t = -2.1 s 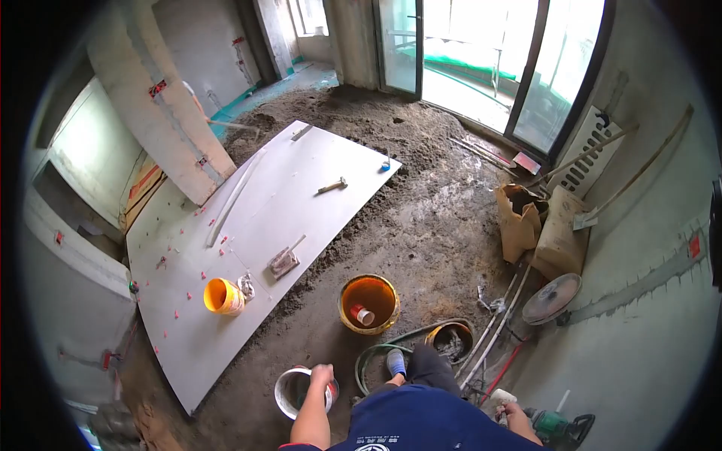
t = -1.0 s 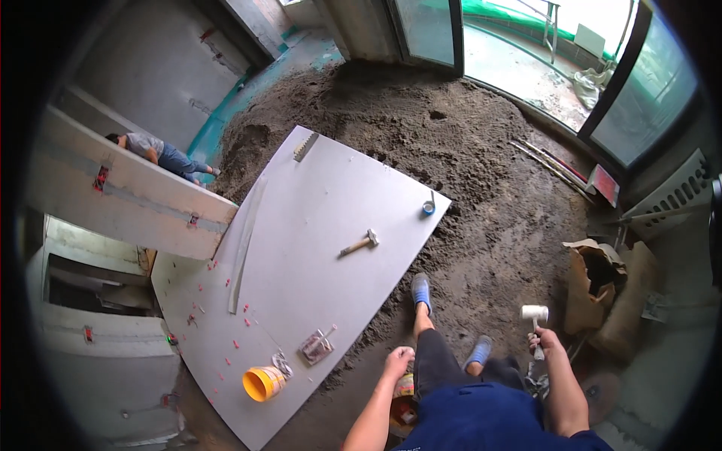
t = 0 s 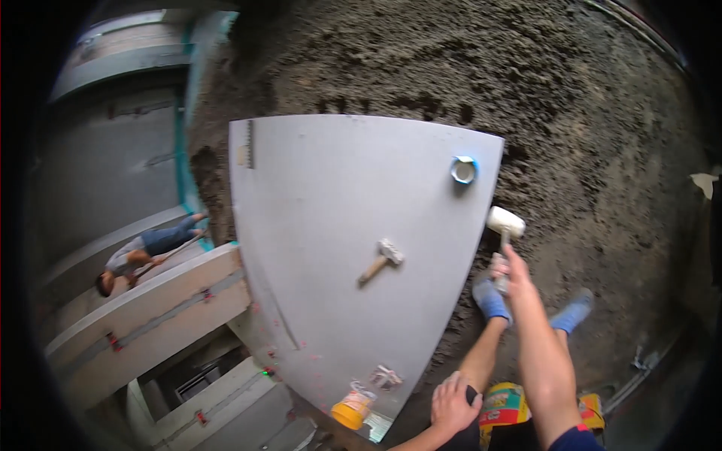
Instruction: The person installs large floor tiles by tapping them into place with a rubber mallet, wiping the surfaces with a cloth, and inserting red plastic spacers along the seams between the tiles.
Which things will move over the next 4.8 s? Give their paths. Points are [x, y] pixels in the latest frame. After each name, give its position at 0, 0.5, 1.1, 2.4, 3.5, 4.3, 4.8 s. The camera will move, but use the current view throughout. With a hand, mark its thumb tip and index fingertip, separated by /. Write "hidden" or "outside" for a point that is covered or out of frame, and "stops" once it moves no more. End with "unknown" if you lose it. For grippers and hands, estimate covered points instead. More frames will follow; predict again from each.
white rubber mallet: [504, 237] [520, 248] [537, 260] [581, 275] [346, 92] [347, 26] [348, 101]
left hand: [479, 395]/[465, 376] [470, 384]/[464, 362] [478, 390]/[471, 370] [490, 387]/[481, 371] [395, 171]/[379, 200] stops

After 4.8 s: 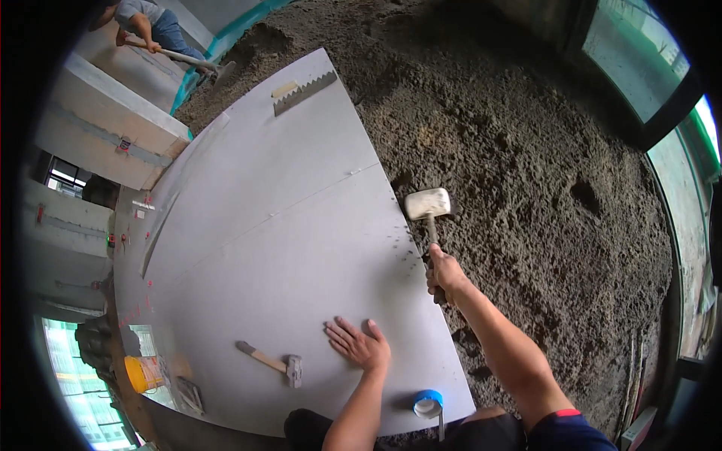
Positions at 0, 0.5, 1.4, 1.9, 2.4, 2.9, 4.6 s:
white rubber mallet: [431, 223] [453, 221] [492, 224] stops
left hand: [371, 322]/[336, 320] [369, 322]/[336, 318] [355, 268]/[330, 257] [392, 201]/[359, 193] [397, 175]/[384, 162] [405, 183]/[383, 164] [330, 224]/[309, 201]
right hand: [435, 246]/[429, 266] [461, 251]/[455, 272] [384, 315]/[372, 289] [383, 299]/[380, 272] [382, 298]/[378, 272] [383, 296]/[377, 273] [366, 278]/[356, 241]

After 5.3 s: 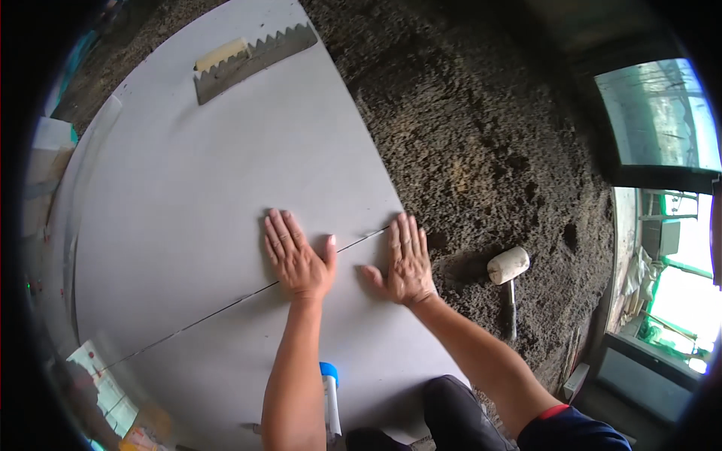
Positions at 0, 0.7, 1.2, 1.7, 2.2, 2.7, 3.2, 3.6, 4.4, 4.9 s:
white rubber mallet: [511, 284] [514, 283] [431, 92] [495, 41] [400, 94] stops
right hand: [368, 266]/[399, 221] [513, 300]/[519, 300] [441, 110]/[440, 135] [489, 46]/[476, 53] [408, 98]/[415, 119] [412, 234]/[401, 229] [416, 236]/[406, 226] [415, 238]/[406, 230] [420, 238]/[410, 229] [436, 145]/[447, 133]

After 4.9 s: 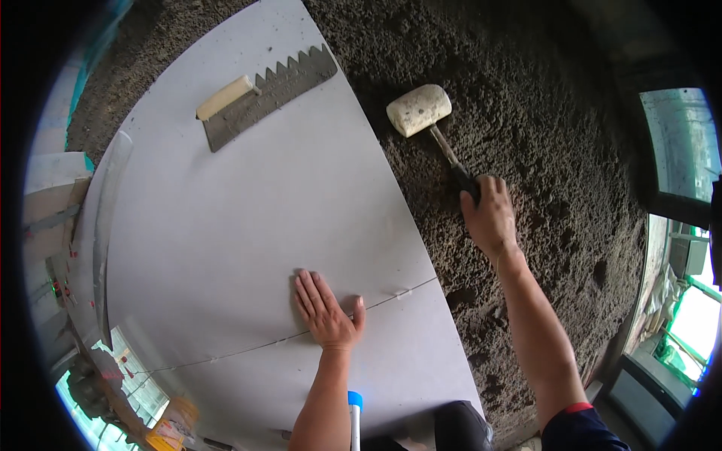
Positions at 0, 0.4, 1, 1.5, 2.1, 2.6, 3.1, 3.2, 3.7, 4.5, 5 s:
white rubber mallet: [440, 139] [465, 118] [446, 126] [297, 236] stops
left hand: [358, 296]/[313, 274] [360, 297]/[315, 274] [359, 298]/[314, 275] [355, 300]/[312, 274] [348, 297]/[312, 274] [348, 296]/[313, 272] [353, 290]/[314, 269] [351, 289]/[313, 268] [361, 313]/[344, 288] outside outside
right hand: [473, 195]/[487, 180] [497, 163]/[496, 181] [434, 182]/[442, 194] [383, 277]/[380, 261] [443, 290]/[435, 276] [432, 286]/[451, 283] [399, 346]/[400, 348] [400, 331]/[401, 336] [408, 290]/[411, 285] [426, 377]/[420, 343] [424, 378]/[426, 341]

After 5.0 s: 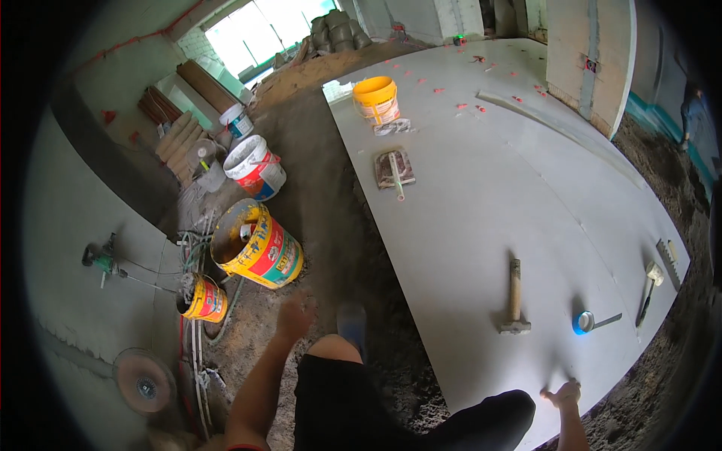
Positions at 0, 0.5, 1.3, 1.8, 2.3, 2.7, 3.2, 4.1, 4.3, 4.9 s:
dirty white cloth: [393, 127] [393, 127] [399, 130] [406, 136] [429, 132] [418, 135] [420, 137] [409, 130] [400, 134] [455, 165]
left hand: [316, 301]/[310, 290] [402, 173]/[388, 171] [397, 134]/[403, 128] [400, 138]/[404, 140] [431, 141]/[427, 134] [417, 144]/[417, 138] [418, 147]/[419, 138] [405, 139]/[410, 139] [396, 144]/[398, 143] [444, 163]/[448, 156]
right hand: [541, 393]/[571, 383] [471, 281]/[487, 267] [477, 192]/[487, 182] [478, 190]/[489, 181] [479, 188]/[489, 179] [480, 189]/[491, 180] [481, 189]/[491, 178] [481, 189]/[491, 177] [480, 188]/[491, 177] [497, 193]/[506, 183]

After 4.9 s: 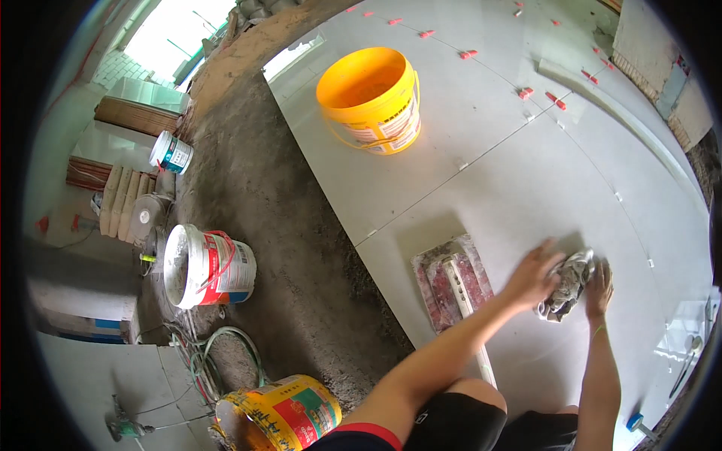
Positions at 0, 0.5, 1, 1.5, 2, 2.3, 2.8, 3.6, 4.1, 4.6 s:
dirty white cloth: [566, 284] [573, 290] [624, 300] stops
reddish tile beater with wooden handle: [453, 285] [499, 271] [571, 243] [604, 246] stops
small yellow bucket of red spacers: [370, 100] [370, 100] [370, 100] [370, 100] [370, 100] [370, 100] [370, 100] [321, 117] [296, 112] [296, 112]
left hand: [549, 278]/[551, 253] [491, 254]/[456, 242] [425, 204]/[393, 195] [418, 206]/[387, 198] [420, 217]/[388, 207] [420, 223]/[389, 211] [423, 198]/[393, 193] [307, 118]/[306, 114] [354, 165]/[366, 143] [337, 156]/[341, 151]
right hand: [593, 276]/[605, 260] [561, 289]/[577, 272] [577, 299]/[578, 301] [531, 249]/[550, 228] [528, 225]/[546, 209] [526, 225]/[544, 208] [509, 286]/[531, 271] [556, 420]/[561, 413] outside [503, 448]/[502, 447]

